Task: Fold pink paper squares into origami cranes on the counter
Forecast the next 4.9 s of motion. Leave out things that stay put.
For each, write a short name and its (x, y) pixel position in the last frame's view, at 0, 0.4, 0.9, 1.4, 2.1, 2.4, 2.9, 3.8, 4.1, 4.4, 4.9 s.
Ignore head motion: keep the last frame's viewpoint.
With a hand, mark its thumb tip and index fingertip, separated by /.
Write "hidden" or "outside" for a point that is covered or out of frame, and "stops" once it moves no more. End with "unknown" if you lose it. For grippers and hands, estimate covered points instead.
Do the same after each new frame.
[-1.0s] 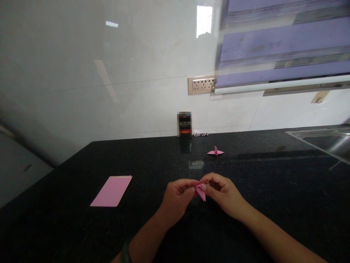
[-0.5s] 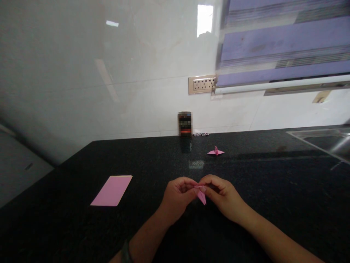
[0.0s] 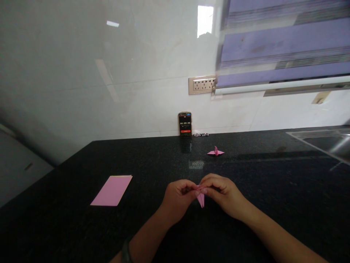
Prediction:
pink origami crane: (201, 195) (199, 192) (199, 191) (198, 191) (197, 185) (195, 185) (198, 184) (199, 188) stops
left hand: (200, 192)/(201, 191) (200, 187)/(199, 189) (199, 186)/(195, 187) (199, 187)/(189, 182) (196, 181)/(199, 192) (198, 184)/(200, 188) (201, 188)/(203, 184) (201, 191)/(204, 188) (201, 189)/(197, 179) (201, 190)/(198, 188) (201, 192)/(198, 190)
right hand: (202, 189)/(199, 191) (201, 186)/(200, 191) (201, 185)/(203, 188) (200, 187)/(201, 193) (205, 193)/(195, 191) (201, 187)/(201, 183) (202, 187)/(203, 187) (202, 189)/(201, 192) (202, 189)/(200, 191) (201, 191)/(199, 189) (204, 192)/(203, 192)

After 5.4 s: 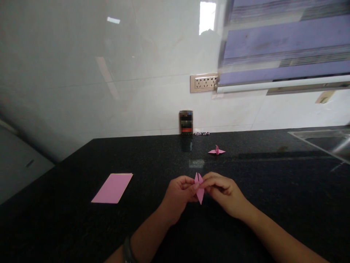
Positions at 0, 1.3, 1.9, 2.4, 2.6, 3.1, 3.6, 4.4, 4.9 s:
pink origami crane: (199, 188) (200, 187) (196, 186) (200, 193) (199, 192) (199, 190) (200, 196) (201, 195) (199, 190)
left hand: (200, 185)/(199, 185) (201, 188)/(201, 196) (196, 181)/(199, 186) (198, 182)/(201, 192) (197, 181)/(200, 191) (200, 184)/(200, 191) (203, 188)/(202, 193) (205, 193)/(204, 196) (202, 185)/(202, 193)
right hand: (207, 188)/(201, 190) (203, 189)/(205, 195) (202, 185)/(203, 189) (202, 188)/(203, 192) (202, 189)/(202, 192) (205, 190)/(201, 193) (207, 192)/(200, 195) (209, 191)/(205, 196) (208, 192)/(203, 194)

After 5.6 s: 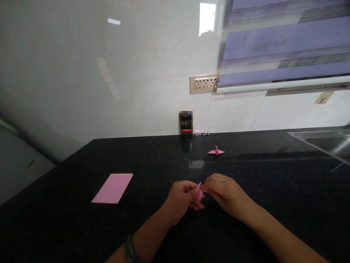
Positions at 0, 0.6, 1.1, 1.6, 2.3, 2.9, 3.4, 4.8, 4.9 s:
left hand: (201, 185)/(204, 195) (199, 185)/(202, 191) (200, 185)/(200, 190) (200, 185)/(200, 192) (199, 183)/(199, 185) (197, 182)/(200, 188) (200, 188)/(201, 187) (198, 189)/(201, 201) (198, 189)/(202, 200)
right hand: (207, 190)/(202, 194) (206, 191)/(201, 192) (208, 192)/(201, 193) (206, 193)/(202, 195) (205, 182)/(201, 189) (207, 176)/(204, 186) (200, 194)/(203, 199) (204, 188)/(205, 199) (203, 187)/(203, 196)

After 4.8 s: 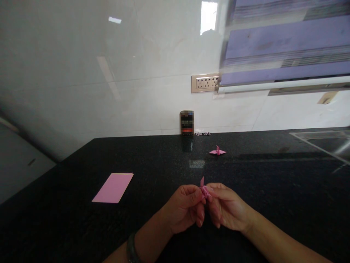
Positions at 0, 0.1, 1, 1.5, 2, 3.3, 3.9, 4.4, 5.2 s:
pink origami crane: (205, 191) (205, 191) (206, 192) (206, 192) (206, 192) (204, 184) (202, 185) (199, 181) (201, 178)
left hand: (200, 190)/(204, 202) (200, 190)/(204, 201) (200, 192)/(204, 204) (201, 194)/(206, 206) (201, 194)/(207, 206) (188, 175)/(189, 186) (197, 182)/(199, 193) (193, 179)/(194, 189) (189, 176)/(188, 185)
right hand: (206, 189)/(207, 200) (205, 188)/(205, 197) (206, 188)/(207, 199) (207, 189)/(209, 201) (208, 191)/(209, 202) (206, 184)/(212, 194) (206, 182)/(208, 193) (211, 174)/(212, 187) (213, 172)/(217, 188)

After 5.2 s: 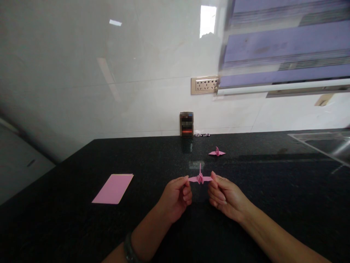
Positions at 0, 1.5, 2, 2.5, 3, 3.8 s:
pink origami crane: (200, 178) (197, 197) (206, 176) (203, 152) (204, 152) (205, 153)
left hand: (188, 177)/(188, 185) (191, 190)/(188, 197) (180, 175)/(178, 183) (170, 174)/(169, 181) (171, 176)/(170, 182) (175, 174)/(175, 182)
right hand: (212, 173)/(216, 189) (204, 194)/(199, 187) (208, 173)/(209, 177) (205, 152)/(206, 150) unknown

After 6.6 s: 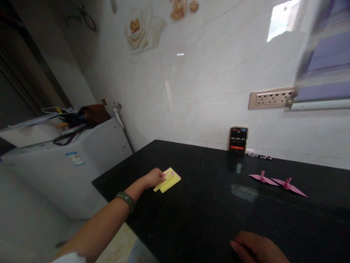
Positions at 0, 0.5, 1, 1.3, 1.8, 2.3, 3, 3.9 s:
pink paper square: (167, 175) (167, 171) (167, 166) (229, 182) (257, 212) (238, 200) (234, 201) (242, 204)

